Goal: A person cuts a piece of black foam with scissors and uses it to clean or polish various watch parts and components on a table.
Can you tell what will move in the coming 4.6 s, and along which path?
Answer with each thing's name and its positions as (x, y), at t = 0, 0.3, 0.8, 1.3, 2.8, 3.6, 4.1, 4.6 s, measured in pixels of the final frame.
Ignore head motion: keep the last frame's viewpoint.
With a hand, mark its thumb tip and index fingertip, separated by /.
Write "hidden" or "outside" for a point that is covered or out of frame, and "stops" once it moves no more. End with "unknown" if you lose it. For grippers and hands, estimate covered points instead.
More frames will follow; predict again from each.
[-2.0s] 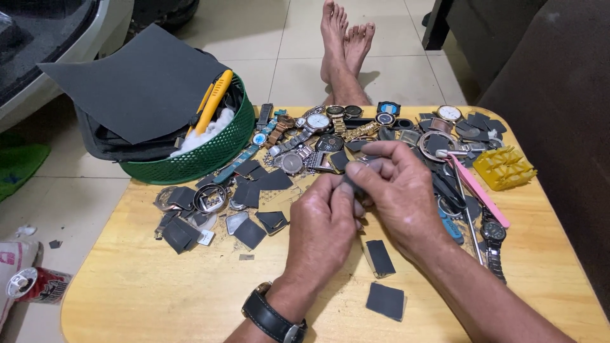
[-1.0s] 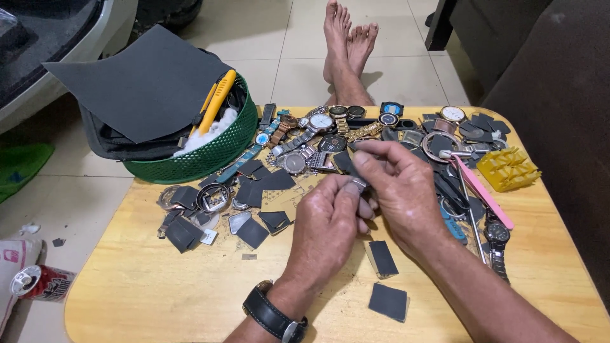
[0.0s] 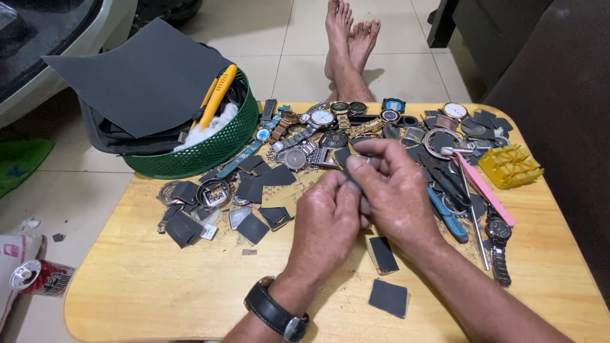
small dark sandpaper piece: (351, 171) (361, 181) (359, 170) (359, 179) (363, 178) (368, 173) (363, 173) (363, 166)
right hand: (355, 159)/(358, 148) (359, 161)/(361, 140) (359, 157)/(369, 146) (355, 161)/(354, 150) (359, 170)/(365, 140) (364, 151)/(365, 143) (355, 160)/(367, 142) (363, 151)/(371, 139)

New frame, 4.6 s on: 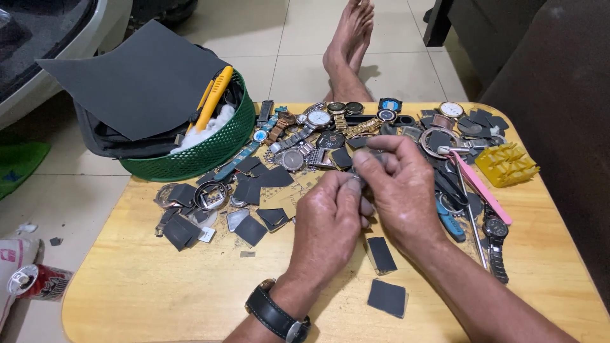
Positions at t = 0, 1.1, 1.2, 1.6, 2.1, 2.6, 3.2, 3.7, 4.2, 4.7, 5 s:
silver metal watch band: (356, 175) (363, 186) (367, 187) (361, 185) (357, 181) (362, 182) (363, 182) (362, 181) (363, 181) (359, 176) (358, 174)
left hand: (349, 185)/(365, 189) (358, 194)/(368, 203) (365, 201)/(376, 205) (359, 193)/(370, 193) (350, 188)/(363, 197) (358, 189)/(367, 201) (357, 190)/(367, 201) (354, 185)/(367, 192) (362, 194)/(369, 194) (356, 188)/(363, 193) (354, 185)/(362, 192)
right hand: (360, 152)/(369, 140) (353, 172)/(360, 147) (364, 160)/(367, 149) (358, 166)/(363, 148) (349, 171)/(358, 147) (363, 161)/(370, 143) (359, 158)/(362, 154) (359, 152)/(358, 148) (363, 164)/(368, 142) (357, 172)/(356, 145) (353, 173)/(364, 139)

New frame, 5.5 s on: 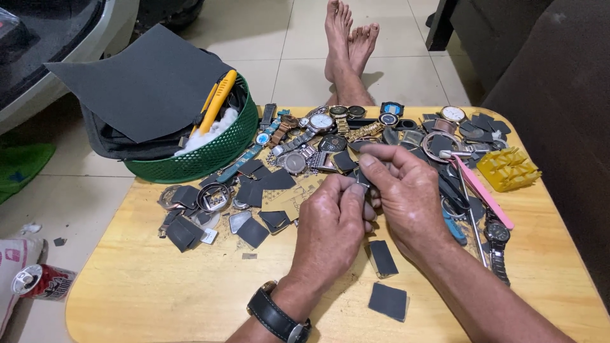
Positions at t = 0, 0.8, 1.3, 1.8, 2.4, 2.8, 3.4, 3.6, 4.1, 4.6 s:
small dark sandpaper piece: (364, 175) (363, 171) (367, 168) (363, 173) (369, 167) (371, 167) (374, 163) (369, 165) (372, 164) (358, 173)
right hand: (363, 167)/(361, 150) (356, 171)/(369, 149) (359, 162)/(372, 146) (352, 173)/(360, 151) (360, 167)/(370, 151) (363, 165)/(374, 149) (365, 160)/(375, 147) (359, 165)/(372, 152) (365, 160)/(381, 146) (355, 171)/(359, 161)

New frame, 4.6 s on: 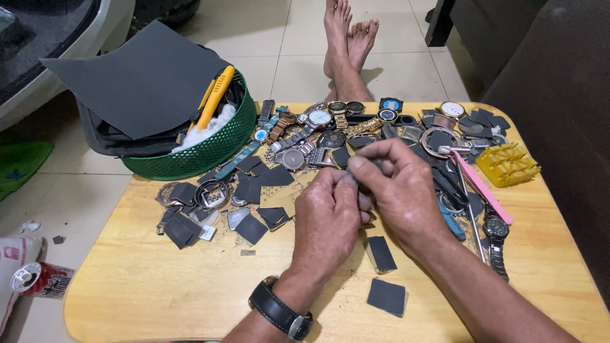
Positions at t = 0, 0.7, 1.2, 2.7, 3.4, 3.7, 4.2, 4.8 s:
silver metal watch band: (354, 175) (357, 178) (361, 182) (355, 179) (366, 185) (363, 184) (350, 176) (358, 180)
left hand: (353, 181)/(360, 192) (358, 186)/(365, 193) (359, 191)/(367, 195) (357, 185)/(367, 191) (363, 191)/(370, 194) (361, 191)/(369, 192) (345, 183)/(361, 184) (349, 181)/(363, 184)
right hand: (354, 168)/(358, 158) (355, 164)/(362, 151) (360, 163)/(367, 152) (360, 164)/(369, 161) (368, 157)/(373, 150) (363, 163)/(371, 149) (355, 160)/(362, 154) (364, 157)/(365, 151)

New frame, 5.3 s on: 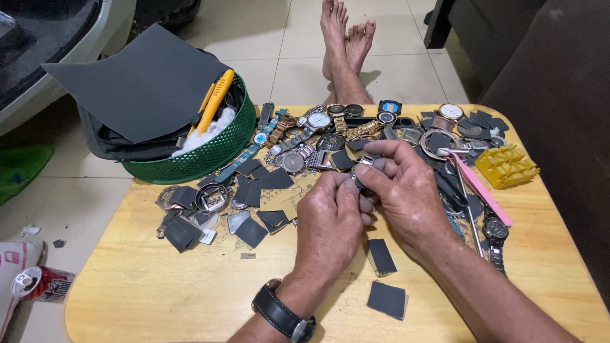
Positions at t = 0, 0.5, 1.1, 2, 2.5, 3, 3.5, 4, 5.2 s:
silver metal watch band: (356, 173) (360, 183) (357, 177) (358, 177) (357, 175) (361, 182) (357, 180) (363, 184) (356, 180)
small dark sandpaper piece: (365, 181) (367, 175) (362, 178) (361, 172) (363, 178) (362, 172) (370, 168) (363, 173) (362, 173)
left hand: (346, 185)/(359, 186) (360, 190)/(367, 191) (357, 191)/(363, 194) (348, 186)/(364, 187) (345, 184)/(360, 185) (350, 183)/(365, 184) (345, 185)/(361, 187) (360, 191)/(367, 197) (359, 193)/(368, 192)

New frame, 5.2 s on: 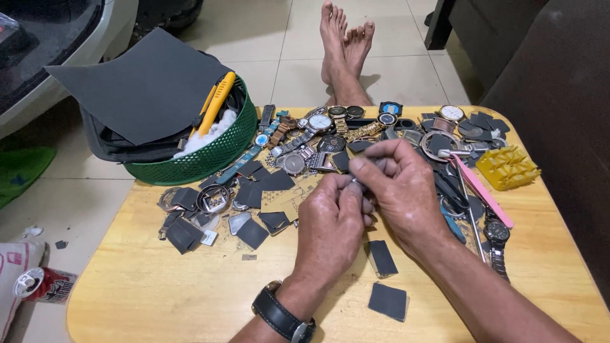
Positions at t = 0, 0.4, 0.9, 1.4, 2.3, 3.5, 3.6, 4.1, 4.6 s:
small dark sandpaper piece: (361, 173) (356, 179) (364, 170) (361, 172) (372, 164) stops
right hand: (356, 167)/(365, 155) (352, 174)/(356, 144) (369, 154)/(376, 142) (357, 162)/(370, 147) (365, 163)/(377, 144) (368, 153)/(378, 141) stops

